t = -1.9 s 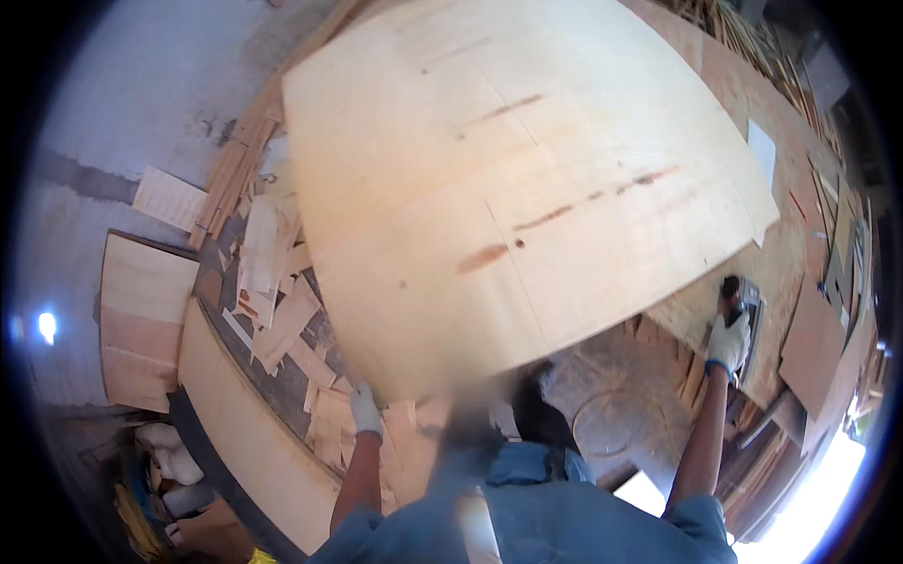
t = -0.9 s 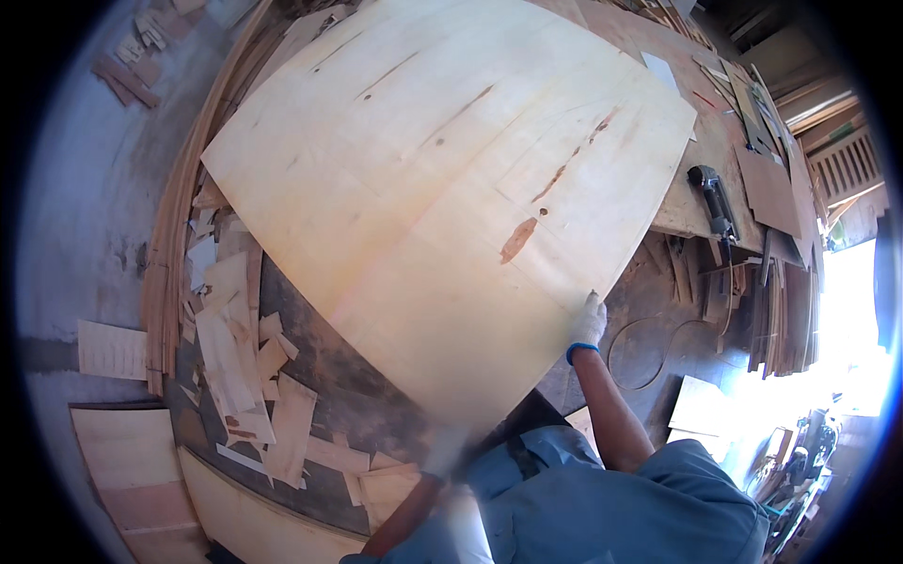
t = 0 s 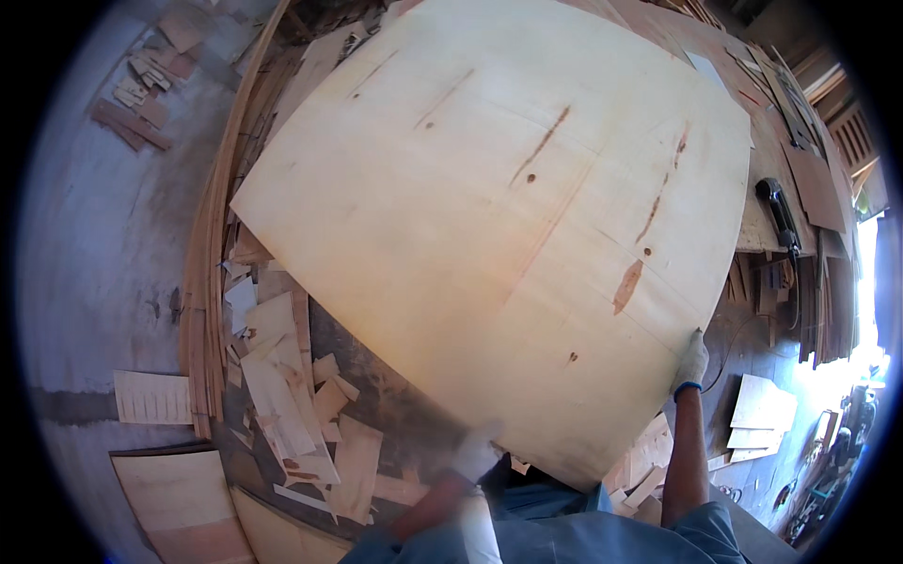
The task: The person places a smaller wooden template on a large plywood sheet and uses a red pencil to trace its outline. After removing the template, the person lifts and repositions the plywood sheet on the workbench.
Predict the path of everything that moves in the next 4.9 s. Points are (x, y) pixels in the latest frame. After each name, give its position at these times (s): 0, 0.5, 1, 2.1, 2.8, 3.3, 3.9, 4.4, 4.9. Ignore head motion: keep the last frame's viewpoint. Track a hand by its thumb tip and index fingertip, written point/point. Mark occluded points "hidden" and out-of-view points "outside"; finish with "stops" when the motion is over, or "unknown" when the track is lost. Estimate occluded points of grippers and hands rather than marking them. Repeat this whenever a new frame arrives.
large pale plywood sheet: (508, 197) (469, 216) (401, 249) (361, 285) (376, 284) (373, 290) (313, 366) (223, 483) outside
left hand: (509, 433)/(511, 426) (438, 440)/(448, 422) (277, 416)/(290, 406) (285, 459)/(296, 451) (285, 434)/(298, 429) (300, 448)/(312, 442) (266, 489)/(273, 479) (193, 498)/(193, 489) (147, 489)/(136, 479)
right hand: (697, 329)/(680, 331) (703, 327)/(682, 324) (437, 443)/(450, 427) (559, 413)/(546, 400) (488, 477)/(495, 457) (564, 458)/(553, 443) (539, 534)/(534, 515) outside unknown

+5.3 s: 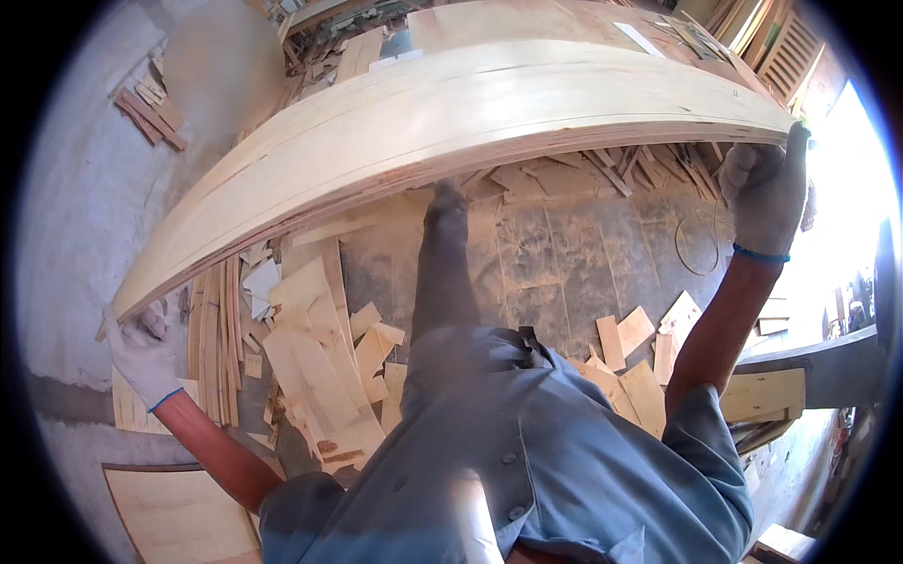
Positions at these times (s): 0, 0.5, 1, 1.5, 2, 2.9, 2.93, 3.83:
large pale plywood sheet: (451, 102) (457, 134) (422, 173) (417, 191) (372, 149) (239, 162) (239, 162) (427, 191)
left hand: (143, 311)/(126, 300) (182, 364)/(174, 354) (271, 391)/(282, 378) (305, 392)/(312, 384) (208, 373)/(202, 360) (109, 311)/(133, 292) (109, 311)/(133, 292) (326, 390)/(334, 382)
right hand: (799, 126)/(752, 133) (769, 188)/(736, 180) (698, 277)/(682, 274) (643, 316)/(634, 312) (745, 243)/(719, 236) (781, 131)/(757, 132) (782, 132)/(757, 134) (626, 321)/(607, 315)

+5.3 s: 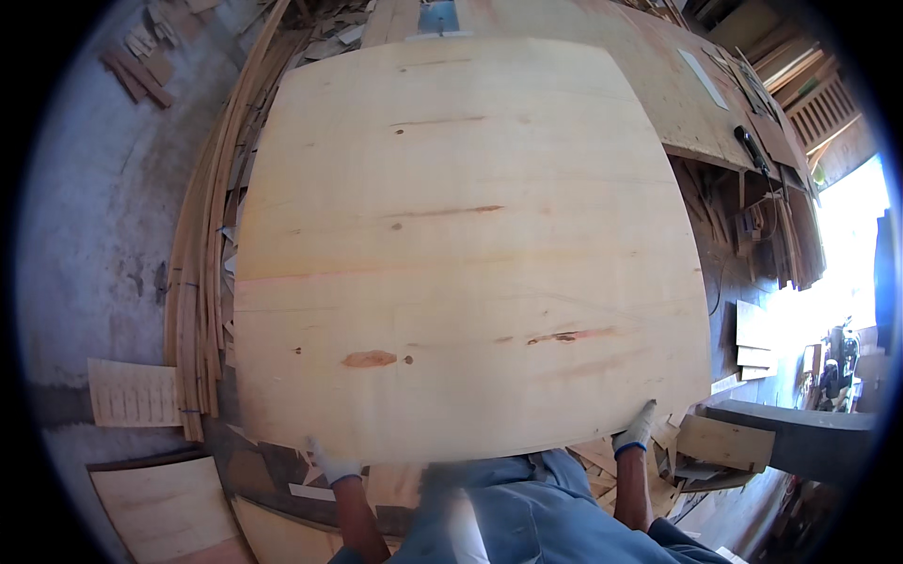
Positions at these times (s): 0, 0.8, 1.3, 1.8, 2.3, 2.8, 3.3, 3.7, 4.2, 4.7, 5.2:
large pale plywood sheet: (466, 223) (474, 208) (473, 203) (471, 198) (471, 196) (468, 185) (468, 178) (470, 183) (466, 199) (465, 176) (466, 165)
left hand: (332, 433)/(320, 423) (304, 423)/(317, 411) (306, 420)/(317, 407) (301, 410)/(313, 399) (312, 411)/(320, 399) (304, 398)/(321, 385) (299, 388)/(314, 375) (299, 390)/(309, 378) (294, 409)/(305, 397) (289, 381)/(300, 372) (289, 367)/(301, 358)
right hand: (657, 400)/(640, 392) (663, 391)/(645, 385) (662, 387)/(647, 380) (663, 380)/(643, 375) (666, 374)/(648, 368) (663, 361)/(645, 355) (657, 355)/(640, 350) (657, 365)/(642, 361) (651, 387)/(633, 385) (651, 359)/(633, 358) (649, 348)/(631, 346)

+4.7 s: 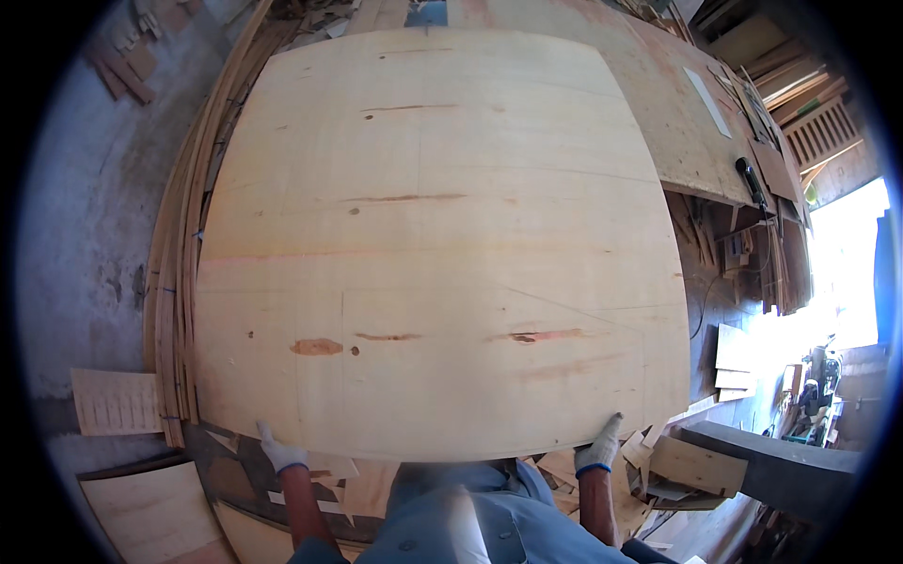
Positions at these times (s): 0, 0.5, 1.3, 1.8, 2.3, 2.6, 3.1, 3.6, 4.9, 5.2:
large pale plywood sheet: (435, 213) (436, 200) (435, 183) (432, 180) (430, 166) (433, 163) (433, 154) (434, 143) (435, 126) (435, 118)
left hand: (258, 422)/(269, 410) (258, 409)/(269, 397) (260, 393)/(271, 380) (263, 395)/(269, 382) (258, 373)/(275, 360) (260, 374)/(276, 360) (262, 365)/(280, 352) (259, 350)/(275, 341) (256, 323)/(271, 316) (256, 311)/(270, 304)
right hand: (622, 413)/(603, 408) (621, 400)/(603, 395) (625, 380)/(609, 374) (625, 375)/(609, 371) (625, 361)/(612, 357) (629, 353)/(613, 351) (630, 338)/(614, 335) (630, 328)/(615, 328) (626, 304)/(611, 302) (623, 292)/(607, 291)

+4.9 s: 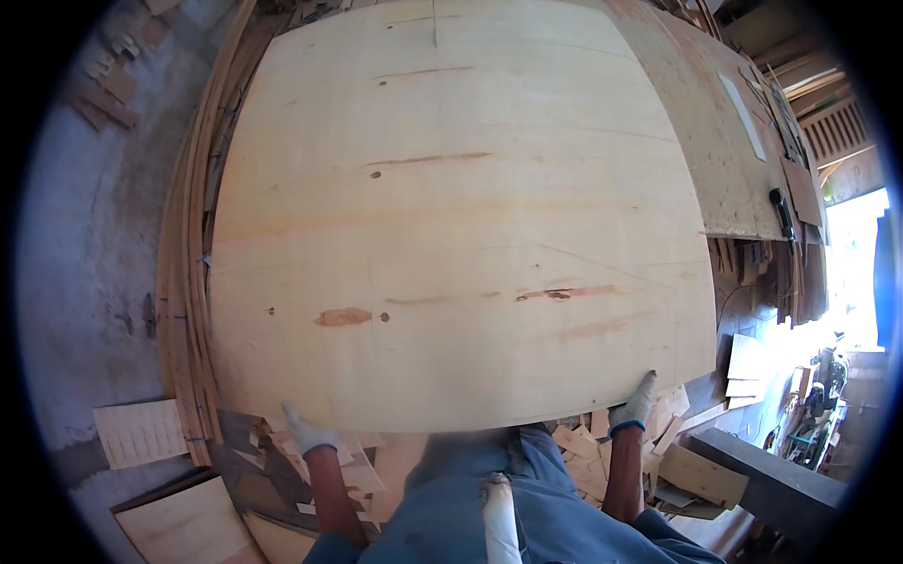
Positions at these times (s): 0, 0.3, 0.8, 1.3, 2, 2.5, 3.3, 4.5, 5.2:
large pale plywood sheet: (457, 175) (456, 164) (455, 153) (454, 144) (452, 139) (450, 147) (450, 135) (448, 107) (447, 98)
left hand: (283, 403)/(295, 388) (280, 390)/(292, 375) (285, 382)/(294, 369) (277, 369)/(293, 356) (262, 378)/(279, 367) (273, 372)/(289, 364) (271, 355)/(284, 347) (269, 321)/(288, 309) (268, 302)/(286, 290)
right hand: (654, 372)/(638, 363) (652, 360)/(635, 352) (654, 350)/(637, 343) (650, 345)/(633, 339) (670, 347)/(653, 341) (655, 349)/(637, 343) (651, 332)/(634, 327) (645, 282)/(624, 284) (645, 269)/(628, 270)

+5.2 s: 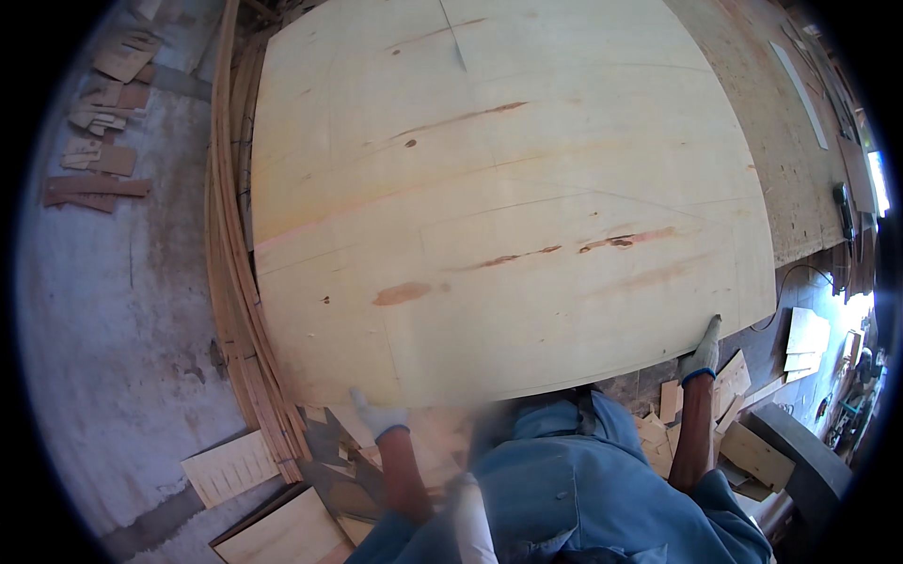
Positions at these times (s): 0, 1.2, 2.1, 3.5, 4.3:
large pale plywood sheet: (494, 135) (491, 118) (489, 93) (480, 82) (475, 74)
left hand: (350, 389)/(364, 368) (343, 362)/(363, 344) (334, 333)/(351, 317) (329, 308)/(344, 299) (320, 302)/(337, 290)
right hand: (718, 316)/(701, 310) (722, 287)/(707, 281) (719, 253)/(701, 250) (717, 238)/(703, 237) (719, 227)/(701, 228)

